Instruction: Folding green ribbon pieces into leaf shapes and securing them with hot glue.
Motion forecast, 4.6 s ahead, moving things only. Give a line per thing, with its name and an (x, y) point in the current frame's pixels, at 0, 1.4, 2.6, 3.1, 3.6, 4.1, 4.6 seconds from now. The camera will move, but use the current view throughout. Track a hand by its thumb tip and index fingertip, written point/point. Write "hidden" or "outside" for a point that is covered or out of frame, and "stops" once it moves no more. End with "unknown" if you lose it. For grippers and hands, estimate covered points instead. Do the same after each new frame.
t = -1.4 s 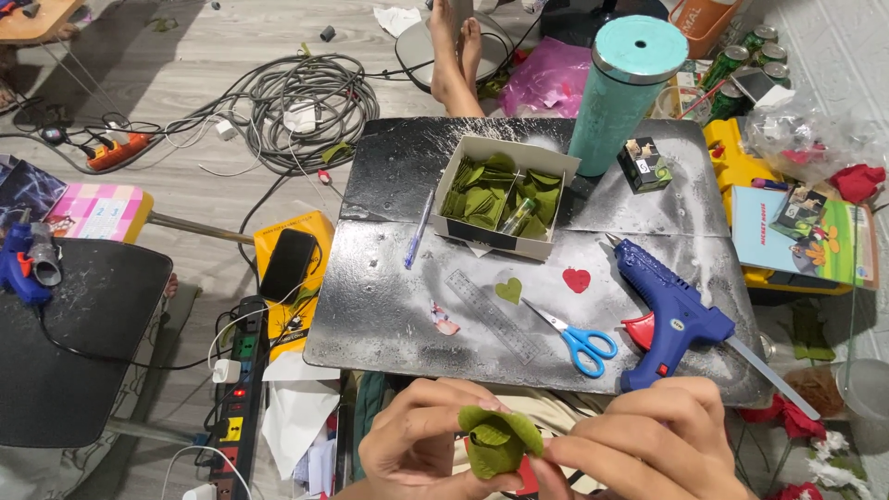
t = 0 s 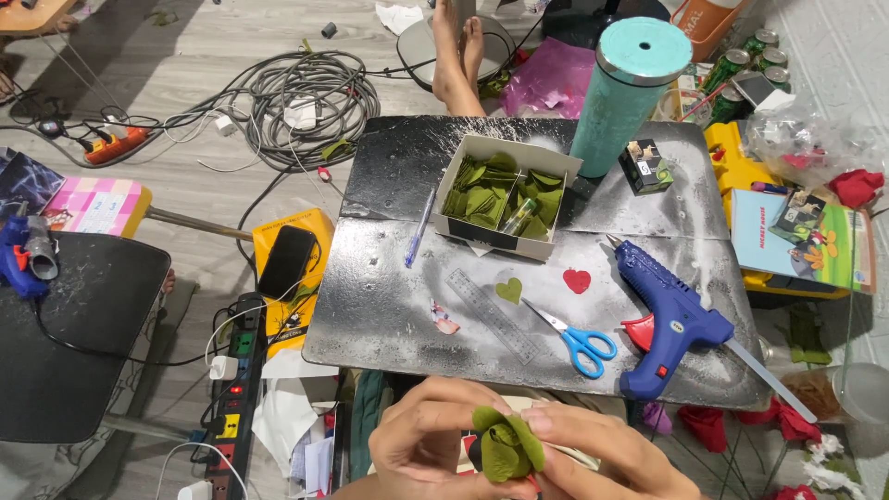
green ribbon flower on wire stem: (506, 444) (499, 439) (461, 428) (446, 372) (467, 371) (491, 370) (484, 385)
large blue hot glue gun: (672, 308) (672, 308) (672, 308) (672, 308) (672, 308) (679, 301) (772, 363)
left hand: (531, 485)/(491, 418) (525, 480)/(486, 414) (467, 473)/(457, 400) (453, 416)/(457, 345) unknown
right hand: (535, 490)/(534, 446) (515, 499)/(529, 458) (494, 488)/(518, 418) (504, 424)/(488, 402) (640, 341)/(666, 361) (665, 354)/(729, 329) (668, 428)/(682, 331)

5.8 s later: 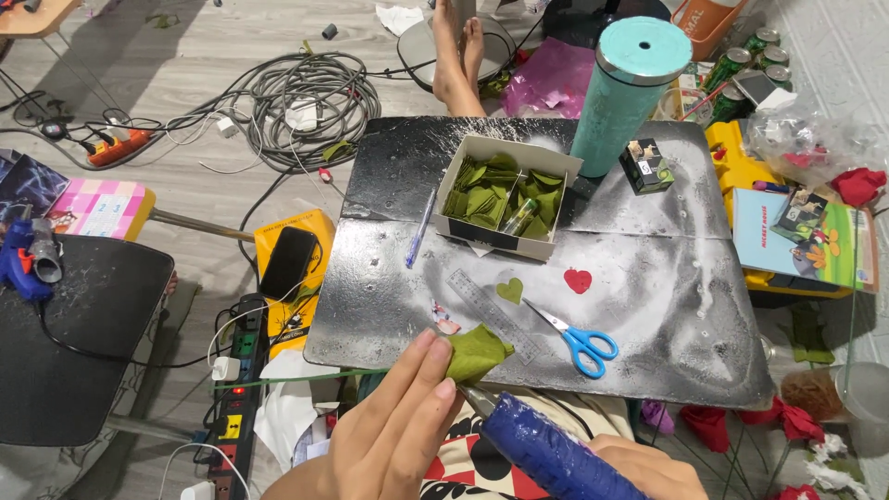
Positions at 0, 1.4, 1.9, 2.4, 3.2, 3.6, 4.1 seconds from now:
green ribbon flower on wire stem: (475, 354) (468, 348) (456, 347) (471, 384) (535, 478) (514, 482) (280, 35)
large blue hot glue gun: (583, 472) (569, 465) (773, 379) (696, 310) (704, 314) stops
left hand: (462, 401)/(445, 391) (459, 380)/(429, 362) (466, 380)/(444, 329) (476, 411)/(458, 361) outside/(499, 468) outside/(480, 471) (317, 113)/(212, 68)
right hand: (605, 494)/(586, 474) (598, 493)/(586, 487) (729, 409)/(703, 382) (693, 336)/(687, 341) (564, 469)/(569, 407) (539, 499)/(535, 448) (369, 101)/(373, 41)

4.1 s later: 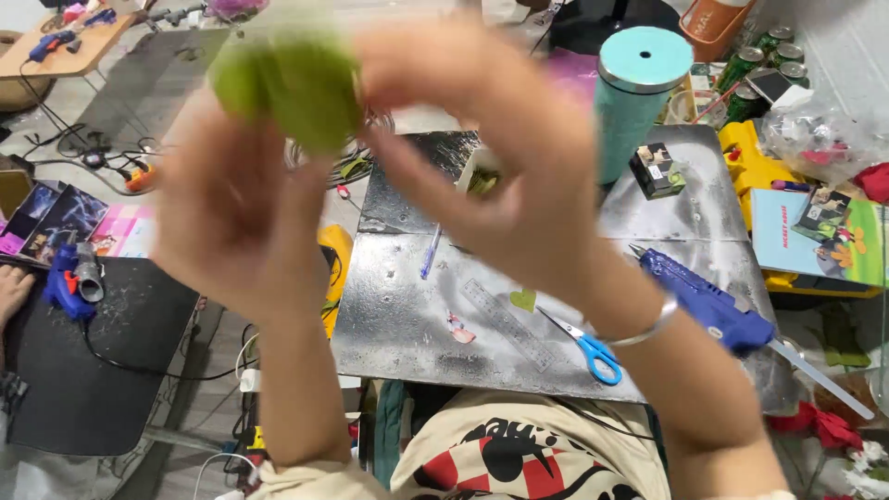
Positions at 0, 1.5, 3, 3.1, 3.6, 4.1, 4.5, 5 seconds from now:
green ribbon flower on wire stem: (294, 86) (447, 435) (466, 452) (470, 456) (466, 454) (465, 451) (457, 451) (453, 454)
left hand: (328, 145)/(240, 119) (443, 465)/(427, 429) (461, 487)/(447, 441) (462, 489)/(453, 444) (475, 489)/(460, 445) (469, 483)/(453, 442) (456, 490)/(435, 446) (451, 493)/(430, 448)
right hand: (372, 135)/(371, 87) (478, 446)/(462, 415) (475, 485)/(469, 450) (472, 485)/(473, 450) (469, 472)/(478, 462) (480, 464)/(479, 448) (484, 458)/(484, 441) (485, 457)/(482, 441)

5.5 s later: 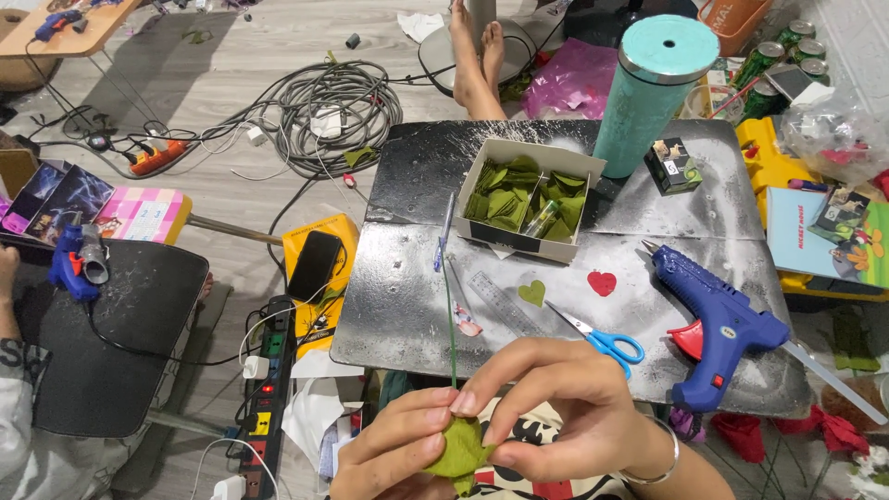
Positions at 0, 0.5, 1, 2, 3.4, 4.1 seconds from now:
green ribbon flower on wire stem: (460, 450) (461, 449) (493, 460) (477, 450) (443, 434) (600, 406)
left hand: (453, 489)/(436, 442) (454, 490)/(435, 437) (481, 488)/(472, 446) (472, 484)/(450, 441) (461, 456)/(422, 432) (445, 378)/(436, 355)
right hand: (495, 453)/(491, 436) (489, 452)/(489, 436) (519, 485)/(507, 453) (527, 474)/(506, 423) (479, 427)/(474, 387) (511, 320)/(483, 305)

